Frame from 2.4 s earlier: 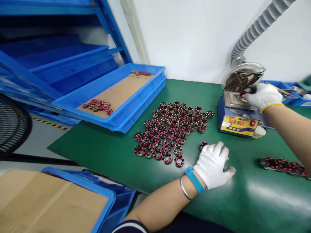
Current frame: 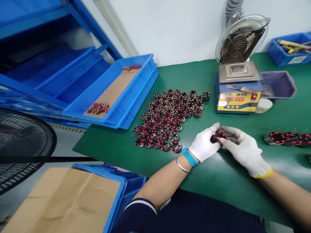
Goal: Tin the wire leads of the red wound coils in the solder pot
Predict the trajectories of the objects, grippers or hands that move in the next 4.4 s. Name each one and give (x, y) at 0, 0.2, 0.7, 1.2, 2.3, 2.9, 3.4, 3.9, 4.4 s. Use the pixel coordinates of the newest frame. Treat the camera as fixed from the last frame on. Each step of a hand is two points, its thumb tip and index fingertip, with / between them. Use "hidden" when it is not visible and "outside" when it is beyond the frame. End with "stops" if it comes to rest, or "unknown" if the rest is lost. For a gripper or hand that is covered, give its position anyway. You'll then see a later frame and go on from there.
red wound coil: (218, 137) (219, 136) (228, 132) (227, 133) (247, 55) (246, 48) (203, 118) (242, 76) (241, 63)
left hand: (219, 141)/(220, 125) (216, 141)/(218, 130) (210, 128)/(212, 137) (207, 128)/(206, 137) (235, 150)/(230, 140) (233, 144)/(226, 133) (218, 133)/(198, 117) (230, 141)/(211, 118) (230, 142)/(215, 120)
right hand: (218, 138)/(221, 129) (221, 138)/(224, 128) (226, 134)/(231, 125) (225, 135)/(230, 125) (238, 62)/(247, 51) (238, 57)/(249, 47) (203, 123)/(205, 115) (237, 80)/(242, 71) (235, 65)/(243, 54)

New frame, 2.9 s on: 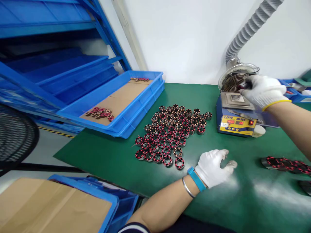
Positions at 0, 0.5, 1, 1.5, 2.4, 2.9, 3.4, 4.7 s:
red wound coil: (244, 85) (208, 137) (241, 105) (239, 95) hidden hidden hidden hidden
red wound coil: (201, 130) (201, 130) (201, 130) (201, 130) (201, 130) (201, 130) (201, 134) (218, 155)
left hand: (236, 165)/(229, 153) (222, 153)/(203, 135) (233, 162)/(215, 138) (233, 163)/(218, 139) (230, 161)/(218, 139) (222, 151)/(210, 135) (212, 139)/(204, 135) (219, 161)/(222, 149)
right hand: (238, 90)/(246, 84) (210, 142)/(210, 134) (238, 108)/(241, 101) (235, 95)/(241, 88) unknown

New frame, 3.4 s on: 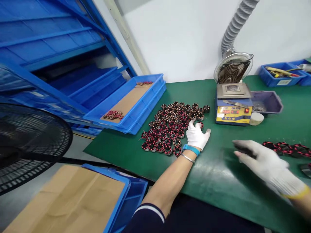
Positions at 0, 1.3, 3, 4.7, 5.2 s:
red wound coil: (199, 126) (213, 143) (222, 138) hidden (214, 133)
left hand: (209, 130)/(202, 126) (215, 148)/(218, 138) (216, 138)/(212, 146) (227, 146)/(223, 140) (223, 147)/(205, 128)
right hand: (239, 151)/(236, 143) (223, 136)/(224, 139) unknown

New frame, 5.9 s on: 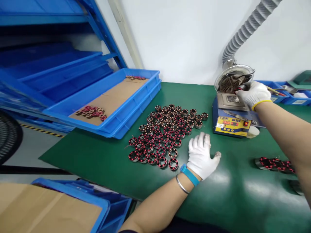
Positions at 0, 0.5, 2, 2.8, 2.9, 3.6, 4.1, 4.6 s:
red wound coil: (242, 90) (238, 93) hidden (296, 186) (296, 186) (296, 186) hidden hidden
red wound coil: hidden hidden hidden (204, 151) (206, 154) (216, 160) (222, 156) (226, 155)
left hand: (218, 154)/(208, 135) (209, 150)/(197, 133) (201, 148)/(196, 135) (212, 154)/(206, 147) (215, 159)/(207, 147) (217, 165)/(220, 150) (212, 151)/(210, 154) (225, 159)/(217, 160)
right hand: (235, 93)/(240, 90) (234, 95)/(238, 91) (229, 174)/(224, 163) (216, 161)/(213, 150) (216, 159)/(213, 146) (219, 158)/(215, 150) (223, 157)/(222, 148) unknown

